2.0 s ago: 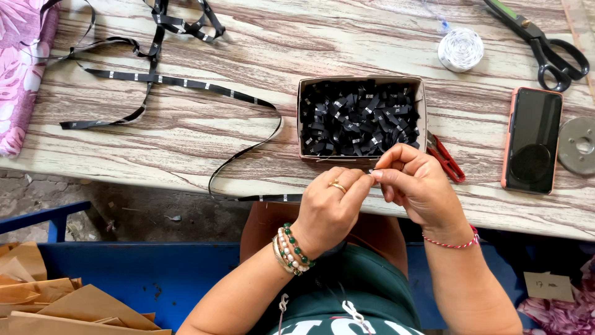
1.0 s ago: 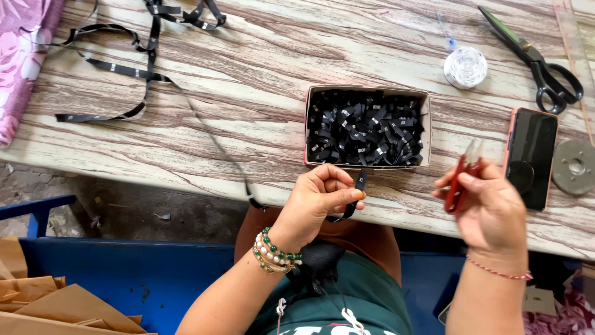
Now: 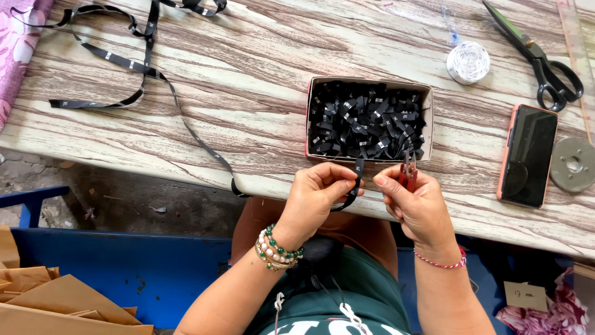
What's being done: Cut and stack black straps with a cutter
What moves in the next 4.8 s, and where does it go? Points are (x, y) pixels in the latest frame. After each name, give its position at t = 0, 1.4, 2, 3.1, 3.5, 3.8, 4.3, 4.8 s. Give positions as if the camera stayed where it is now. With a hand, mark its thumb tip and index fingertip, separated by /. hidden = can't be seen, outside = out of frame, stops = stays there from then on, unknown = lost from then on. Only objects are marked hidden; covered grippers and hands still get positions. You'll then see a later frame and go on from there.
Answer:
red thread snips: (409, 173) (351, 188) (357, 190) (396, 175) (411, 172) (415, 169) stops
long black printed label strap: (358, 177) (339, 173) (342, 174) (358, 175) (366, 183) stops
left hand: (358, 181)/(356, 175) (339, 170)/(327, 160) (340, 172)/(328, 163) (358, 186)/(348, 168) (362, 193)/(354, 171) (364, 196)/(356, 173) stops
right hand: (378, 176)/(380, 178) (348, 194)/(345, 196) (348, 189)/(345, 196) (362, 179)/(370, 162) (373, 179)/(383, 166) (378, 176)/(389, 165) stops

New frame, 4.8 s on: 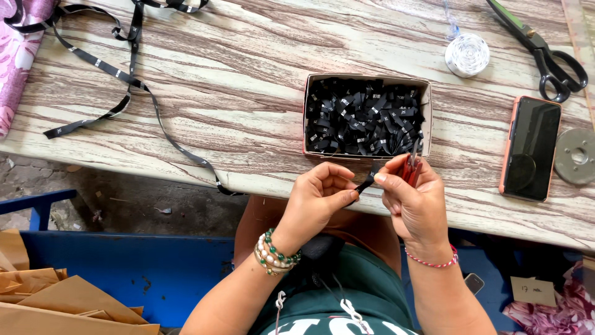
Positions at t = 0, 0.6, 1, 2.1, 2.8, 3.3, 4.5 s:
red thread snips: (413, 166) (393, 180) (386, 186) (383, 184) (384, 179) (397, 183) (405, 171)
long black printed label strap: (366, 182) (355, 190) (350, 191) (348, 188) (352, 195) (359, 192) (364, 191)
left hand: (359, 195)/(353, 174) (348, 180)/(347, 164) (353, 185)/(342, 159) (334, 178)/(332, 159) (348, 194)/(354, 184) (354, 198)/(358, 194) (360, 199)/(364, 187)
right hand: (376, 176)/(387, 166) (359, 195)/(371, 180) (353, 196)/(367, 181) (349, 198)/(365, 184) (354, 197)/(365, 186) (361, 194)/(370, 180) (368, 183)/(380, 172)

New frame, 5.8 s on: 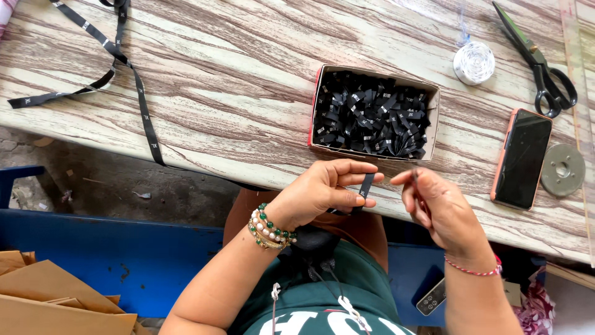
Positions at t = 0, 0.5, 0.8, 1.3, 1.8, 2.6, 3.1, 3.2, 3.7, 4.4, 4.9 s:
red thread snips: (415, 181) (385, 198) (382, 198) (380, 194) (382, 198) (378, 193) (409, 164) (399, 161) (397, 151) (376, 187) (372, 189)
long black printed label strap: (365, 187) (367, 188) (367, 189) (367, 191) (369, 193) (370, 196) (329, 201) (327, 208) (368, 181) (365, 187) (363, 190)
left hand: (365, 202)/(377, 169) (365, 207)/(379, 165) (364, 210)/(380, 165) (363, 212)/(381, 166) (363, 212)/(381, 168) (365, 211)/(384, 166) (360, 163)/(383, 98) (365, 170)/(389, 103) (367, 195)/(379, 166) (362, 198)/(378, 166) (362, 199)/(379, 168)
right hand: (423, 172)/(400, 176) (388, 181)/(390, 219) (383, 187)/(391, 221) (386, 186)/(395, 220) (382, 186)/(394, 223) (381, 191)/(381, 215) (403, 171)/(391, 173) (384, 173)/(380, 165) (379, 157)/(379, 158) (379, 180)/(377, 208) (374, 184)/(375, 209)

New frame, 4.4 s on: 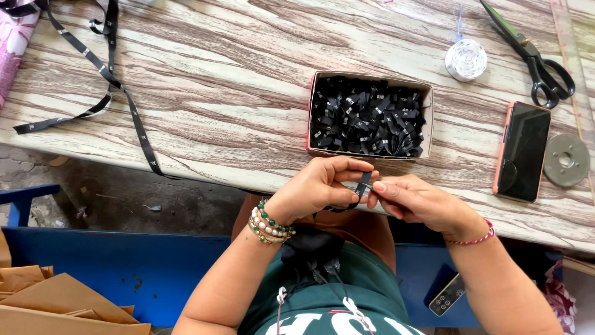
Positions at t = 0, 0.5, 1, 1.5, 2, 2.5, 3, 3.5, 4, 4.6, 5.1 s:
red thread snips: (373, 186) (370, 189) (397, 170) (390, 149) (397, 155) (370, 186) (366, 188) (389, 164) (395, 154) (372, 185) (367, 188)
long black printed label strap: (362, 186) (361, 189) (361, 160) (364, 163) (357, 175) (357, 183) (358, 186) (362, 168) (367, 178) (359, 182) (359, 188)
left hand: (359, 197)/(374, 165) (359, 198)/(375, 168) (352, 167)/(367, 105) (357, 170)/(366, 108) (358, 189)/(366, 159) (357, 199)/(367, 165) (360, 201)/(369, 166) (362, 180)/(367, 125) (364, 191)/(372, 158) (358, 196)/(370, 165) (358, 199)/(370, 171)
right hand: (375, 179)/(375, 206) (371, 183)/(374, 208) (401, 164)/(390, 179) (371, 157)/(372, 152) (388, 160)/(383, 165) (373, 175)/(379, 205) (368, 180)/(375, 208) (396, 162)/(384, 179) (376, 162)/(375, 163) (376, 173)/(379, 206) (370, 181)/(373, 207)

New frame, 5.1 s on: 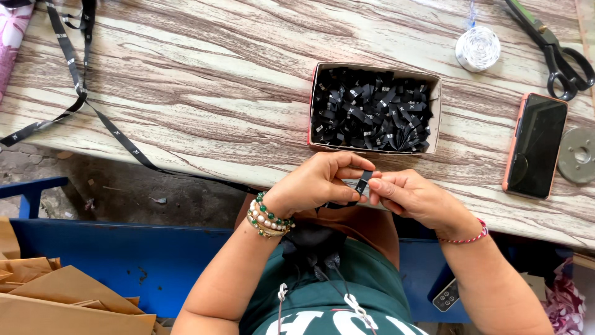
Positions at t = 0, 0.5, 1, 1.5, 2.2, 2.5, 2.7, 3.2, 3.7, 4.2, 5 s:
red thread snips: (370, 185) (385, 168) (395, 152) (379, 181) (367, 186) (370, 178) (387, 167) (384, 157) (405, 154) (373, 185) (369, 183)
long black printed label strap: (362, 185) (359, 168) (366, 173) (357, 181) (359, 186) (359, 187) (361, 174) (363, 168) (359, 179) (360, 182) (361, 184)
short black label piece: hidden hidden hidden hidden hidden (366, 170) (369, 148) hidden hidden hidden hidden
left hand: (360, 197)/(373, 168) (360, 172)/(364, 118) (361, 186)/(367, 153) (357, 196)/(371, 164) (358, 196)/(373, 164) (359, 195)/(374, 161) (361, 183)/(373, 138) (353, 177)/(372, 117) (360, 193)/(372, 164) (358, 199)/(374, 163) (360, 199)/(375, 163)
right hand: (373, 179)/(375, 205) (392, 165)/(382, 187) (373, 156)/(374, 155) (388, 173)/(382, 196) (369, 178)/(380, 207) (375, 175)/(372, 200) (396, 164)/(384, 186) (367, 166)/(366, 163) (396, 159)/(386, 166) (378, 175)/(382, 207) (371, 174)/(379, 207)

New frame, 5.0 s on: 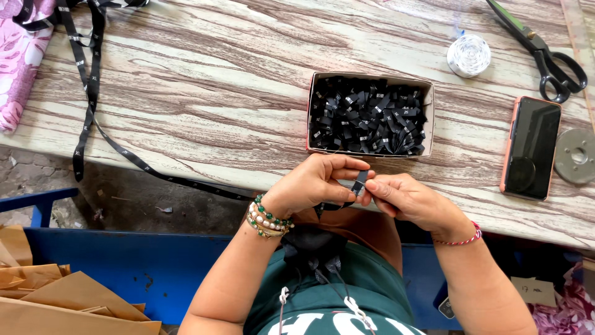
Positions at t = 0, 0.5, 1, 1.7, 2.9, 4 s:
red thread snips: (366, 185) (374, 172) (392, 153) (375, 184) (378, 173) (394, 173)
long black printed label strap: (358, 186) (356, 169) (367, 174) (359, 181) (362, 166) (362, 174)
left hand: (357, 200)/(371, 166) (355, 178)/(365, 136) (361, 184)/(374, 137) (358, 196)/(371, 161) (362, 175)/(374, 133) (359, 188)/(370, 158)
right hand: (367, 176)/(376, 208) (381, 172)/(373, 195) (373, 162)/(372, 159) (383, 176)/(377, 201) (386, 172)/(380, 196) (395, 169)/(387, 178)

